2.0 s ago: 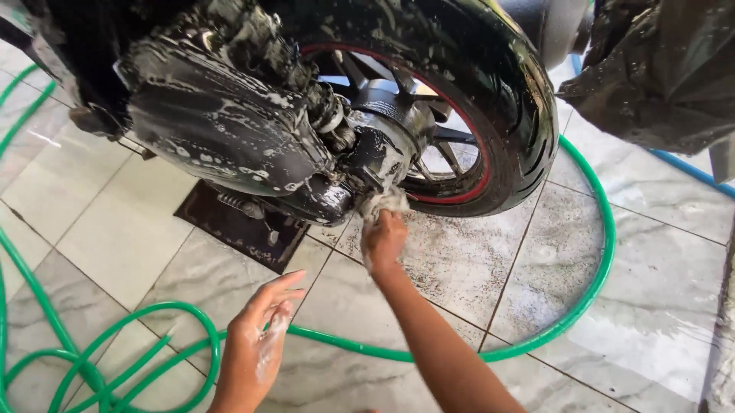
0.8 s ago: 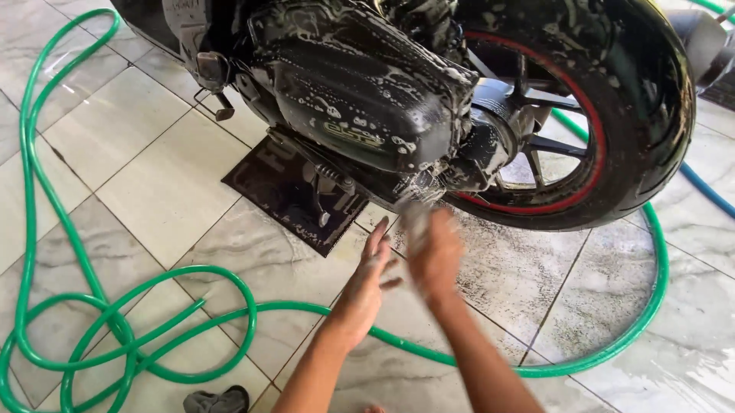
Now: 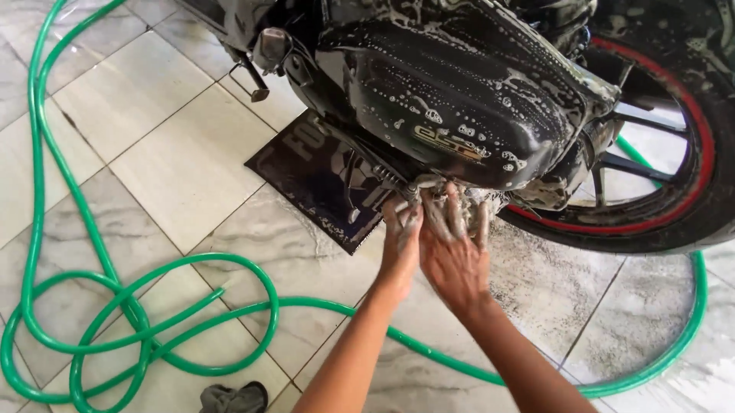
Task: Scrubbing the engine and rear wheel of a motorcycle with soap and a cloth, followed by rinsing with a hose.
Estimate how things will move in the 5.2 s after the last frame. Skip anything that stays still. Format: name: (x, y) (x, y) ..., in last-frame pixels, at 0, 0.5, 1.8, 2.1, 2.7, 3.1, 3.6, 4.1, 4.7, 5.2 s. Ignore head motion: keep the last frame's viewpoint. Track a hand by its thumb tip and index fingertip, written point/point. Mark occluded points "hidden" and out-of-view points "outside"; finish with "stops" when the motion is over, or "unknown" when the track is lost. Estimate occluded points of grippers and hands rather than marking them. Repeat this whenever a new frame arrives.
soapy beige cloth: (446, 195) (454, 195) (394, 153) (327, 101) (341, 109) (300, 85) (320, 118) (464, 251) (483, 216) (632, 59)
left hand: (418, 198)/(406, 186) (430, 199)/(424, 193) (417, 175)/(433, 171) (344, 124)/(358, 128) (384, 148)/(372, 168) (336, 86)/(314, 44) (316, 131)/(301, 100) (464, 276)/(469, 253) (455, 215)/(436, 207) (553, 18)/outside
right hand: (433, 234)/(422, 206) (420, 228)/(422, 200) (436, 303)/(413, 305) (453, 312)/(435, 312) (467, 297)/(442, 304) (461, 313)/(440, 317) (427, 324)/(409, 327) (491, 237)/(478, 246) (445, 218)/(453, 205) (608, 31)/(608, 26)

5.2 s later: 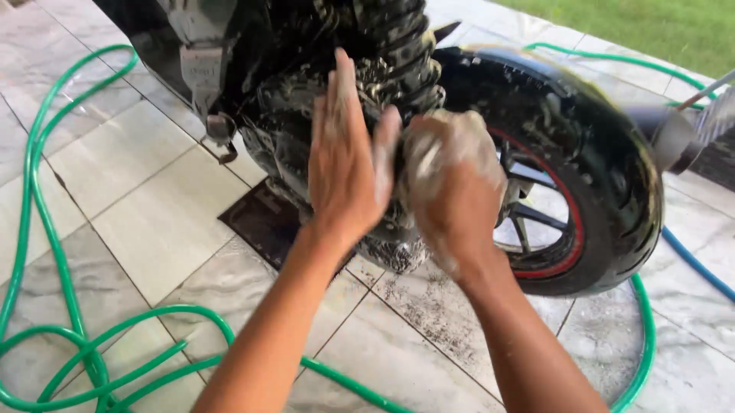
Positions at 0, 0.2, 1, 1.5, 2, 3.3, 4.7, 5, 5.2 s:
soapy beige cloth: (448, 143) outside outside outside outside (640, 158) (465, 121) (501, 140) (512, 163)
left hand: (391, 116)/(356, 64) outside (411, 49)/(353, 3) (401, 45)/outside (396, 84)/(359, 17) (401, 125)/(408, 125) (437, 159)/(428, 149) (458, 185)/(447, 164) (471, 199)/(455, 194)
right hand: (427, 125)/(427, 122) outside outside outside/(456, 10) (439, 64)/(441, 22) (519, 150)/(530, 124) (448, 182)/(422, 160) (476, 169)/(428, 166) (508, 191)/(460, 170)

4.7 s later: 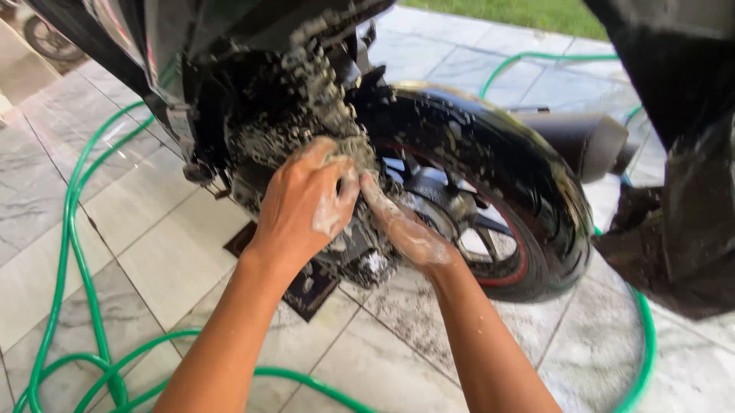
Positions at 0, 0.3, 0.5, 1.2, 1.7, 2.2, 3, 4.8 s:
soapy beige cloth: (348, 157) (367, 172) (375, 190) (333, 143) (337, 337) outside outside outside
green garden hose: (287, 374) (287, 374) (287, 374) (287, 374) (287, 374) (259, 372) (193, 409) (349, 358)
left hand: (347, 187)/(343, 179) (378, 207)/(368, 189) (395, 218)/(382, 214) (364, 181)/(368, 136) (353, 362)/(356, 328) (174, 398)/(170, 385) (412, 325)/(411, 300) (346, 172)/(312, 123)
right hand: (388, 202)/(365, 183) (379, 193)/(360, 191) (395, 213)/(378, 194) (342, 182)/(356, 127) (332, 356)/(342, 337) outside (385, 257)/(378, 256) (399, 253)/(394, 272)

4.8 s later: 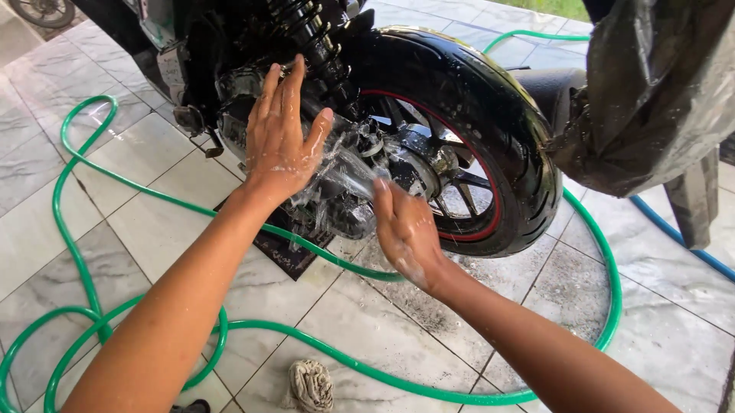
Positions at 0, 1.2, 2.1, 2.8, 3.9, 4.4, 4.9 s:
green garden hose: (316, 249) (302, 247) (351, 300) (310, 262) (286, 247) (314, 262) (281, 298)
left hand: (328, 109)/(296, 56) (298, 122)/(277, 77) (423, 204)/(420, 166) (397, 216)/(394, 175) (403, 160)/(388, 113) (324, 109)/(318, 81) (243, 112)/(237, 88)
right hand: (375, 188)/(372, 209) (333, 190)/(319, 230) (431, 259)/(422, 284) (445, 222)/(426, 252) (414, 218)/(408, 247) (368, 205)/(365, 235) (303, 218)/(313, 263)

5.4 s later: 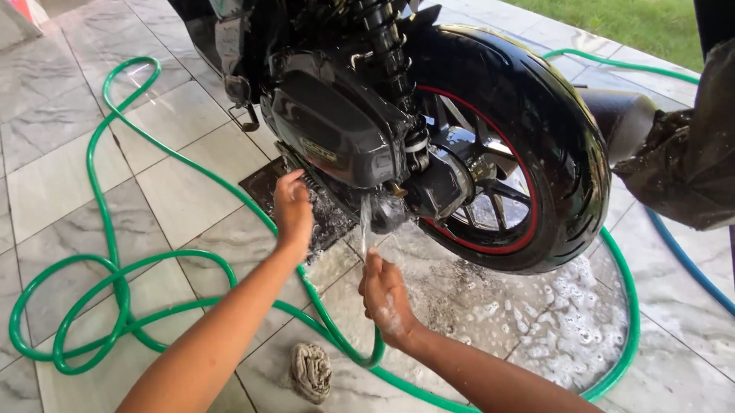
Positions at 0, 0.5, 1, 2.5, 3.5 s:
soapy beige cloth: (310, 371) (310, 371) (310, 371) (335, 284) (415, 69)
green garden hose: (316, 301) (328, 297) (340, 285) (282, 244) (301, 297)
left hand: (300, 189)/(304, 181) (423, 297)/(430, 324) (432, 294)/(436, 272) (317, 251)/(327, 258) (316, 204)/(311, 205)
right hand: (375, 248)/(365, 280) (471, 203)/(475, 218) (454, 251)/(453, 285) (384, 254)/(387, 280) (438, 103)/(426, 77)

